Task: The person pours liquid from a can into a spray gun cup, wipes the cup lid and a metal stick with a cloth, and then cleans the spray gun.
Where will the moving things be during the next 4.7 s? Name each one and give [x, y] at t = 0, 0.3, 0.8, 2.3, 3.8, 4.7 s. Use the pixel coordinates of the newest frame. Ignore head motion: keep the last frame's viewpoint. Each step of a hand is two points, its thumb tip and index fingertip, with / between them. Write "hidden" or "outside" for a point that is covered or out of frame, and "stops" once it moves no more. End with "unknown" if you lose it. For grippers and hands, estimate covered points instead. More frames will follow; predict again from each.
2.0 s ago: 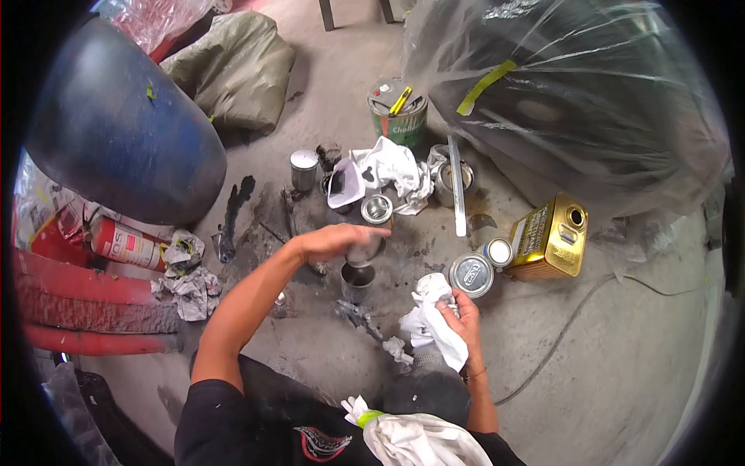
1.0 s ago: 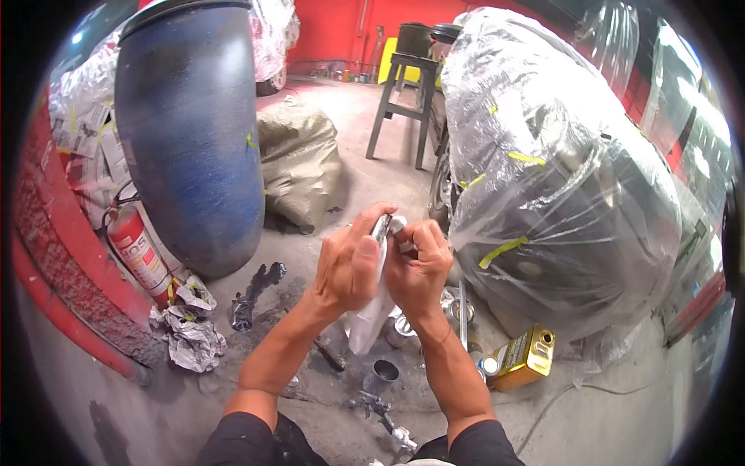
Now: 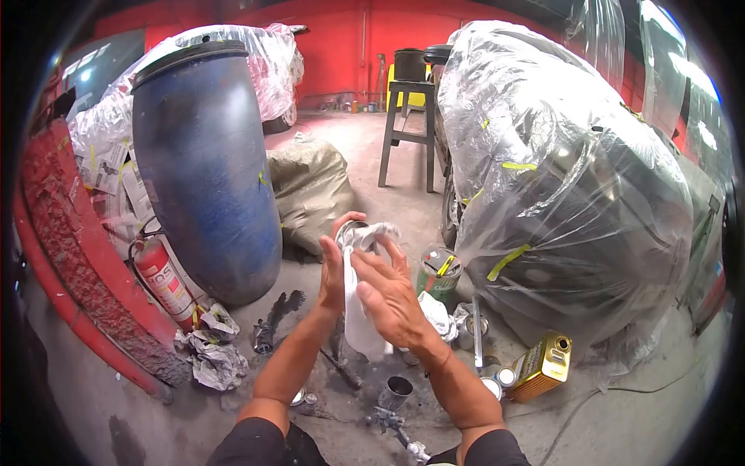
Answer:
round metal cup lid: [352, 235] [351, 244] [367, 248] [386, 272] hidden [354, 242]
white wiping cloth: [362, 291] [360, 317] [377, 322] [390, 325] [389, 334] [362, 290]
left hand: [314, 237]/[363, 216] [316, 223]/[366, 231] [348, 265]/[376, 226] [387, 291]/[388, 245] [353, 253]/[357, 236] [337, 228]/[353, 226]
right hand: [350, 294]/[353, 255] [369, 286]/[361, 259] [381, 267]/[369, 267] [403, 249]/[403, 244] [387, 260]/[387, 246] [358, 280]/[362, 263]

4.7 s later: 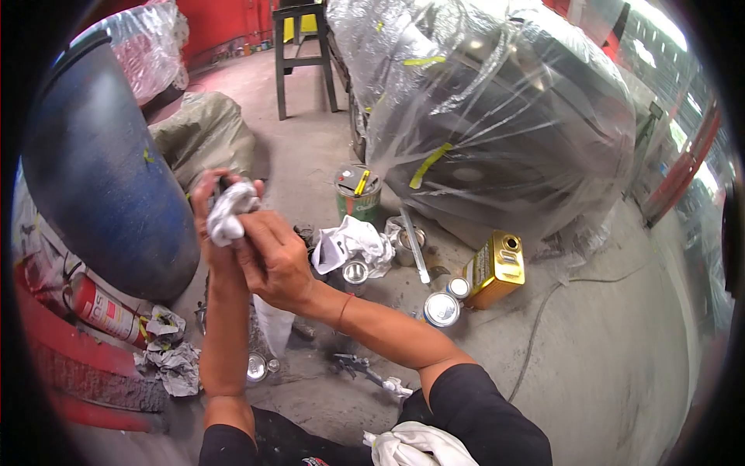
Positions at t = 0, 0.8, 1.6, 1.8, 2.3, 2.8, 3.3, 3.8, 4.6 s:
round metal cup lid: [225, 193] hidden [296, 192] [248, 193] hidden hidden hidden [244, 189] [229, 193]
white wiping cloth: [247, 250] [269, 246] [325, 257] [323, 229] [291, 271] [260, 254] [298, 293] [446, 183] [520, 248]
left hand: [200, 184]/[219, 175] [233, 169]/[268, 166] [260, 181]/[279, 182] [228, 175]/[250, 166] [265, 187]/[284, 170] [256, 189]/[283, 175] [205, 191]/[228, 177] [217, 185]/[232, 168] [210, 185]/[224, 170]
right hand: [238, 240]/[235, 218] [252, 227]/[256, 201] [319, 153]/[316, 145] [333, 144]/[335, 134] [290, 173]/[291, 144] [262, 197]/[259, 174] [241, 247]/[241, 205] [530, 163]/[512, 142] [494, 247]/[517, 240]

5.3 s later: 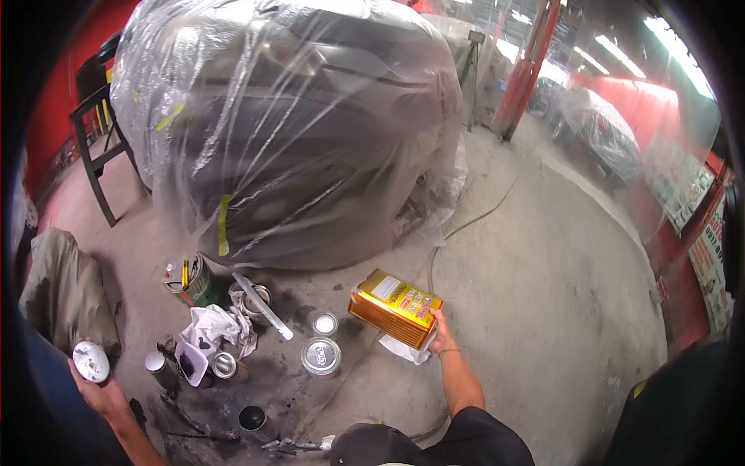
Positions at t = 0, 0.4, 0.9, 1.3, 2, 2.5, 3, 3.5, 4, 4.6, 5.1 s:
round metal cup lid: [91, 362] [99, 352] [84, 377] [85, 357] hidden hidden [75, 413] hidden hidden [148, 424] [302, 361]
white wiping cloth: [407, 347] [414, 328] [362, 248] [361, 234] [62, 368] [144, 414] [171, 363] [102, 407] [157, 410] [267, 335] [371, 302]
gold rectangular thinner can: [395, 309] [388, 292] [353, 291] [357, 286] stops
left hand: [72, 361]/[76, 341] [76, 352]/[82, 332] [92, 342]/[107, 322] [77, 342]/[82, 319] [63, 375]/[59, 348] [87, 365]/[92, 332] [92, 353]/[107, 323] [58, 371]/[65, 336] [90, 372]/[112, 331] [187, 389]/[191, 376] [337, 364]/[325, 342]
right hand: [430, 310]/[420, 309] [414, 275]/[418, 270] [347, 277]/[360, 244] [350, 233]/[356, 219] [80, 402]/[62, 373] [77, 352]/[66, 320] [138, 248]/[128, 255] [90, 401]/[73, 362] [93, 315]/[97, 306] [279, 126]/[251, 129] [473, 160]/[431, 143]

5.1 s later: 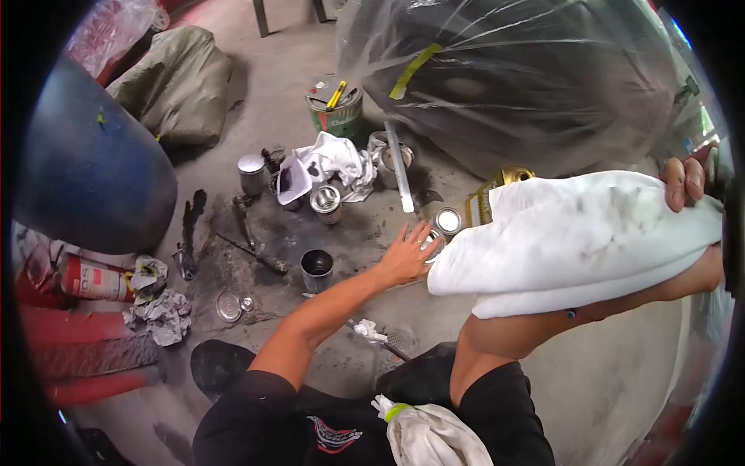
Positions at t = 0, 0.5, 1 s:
round metal cup lid: [432, 243] [432, 228] hidden
white wiping cloth: [570, 242] [530, 185] [498, 149]
left hand: [436, 264]/[442, 236] [329, 273]/[284, 264] [337, 277]/[315, 248]
right hand: [725, 215]/[708, 168] [643, 122]/[602, 89] [610, 71]/[551, 36]

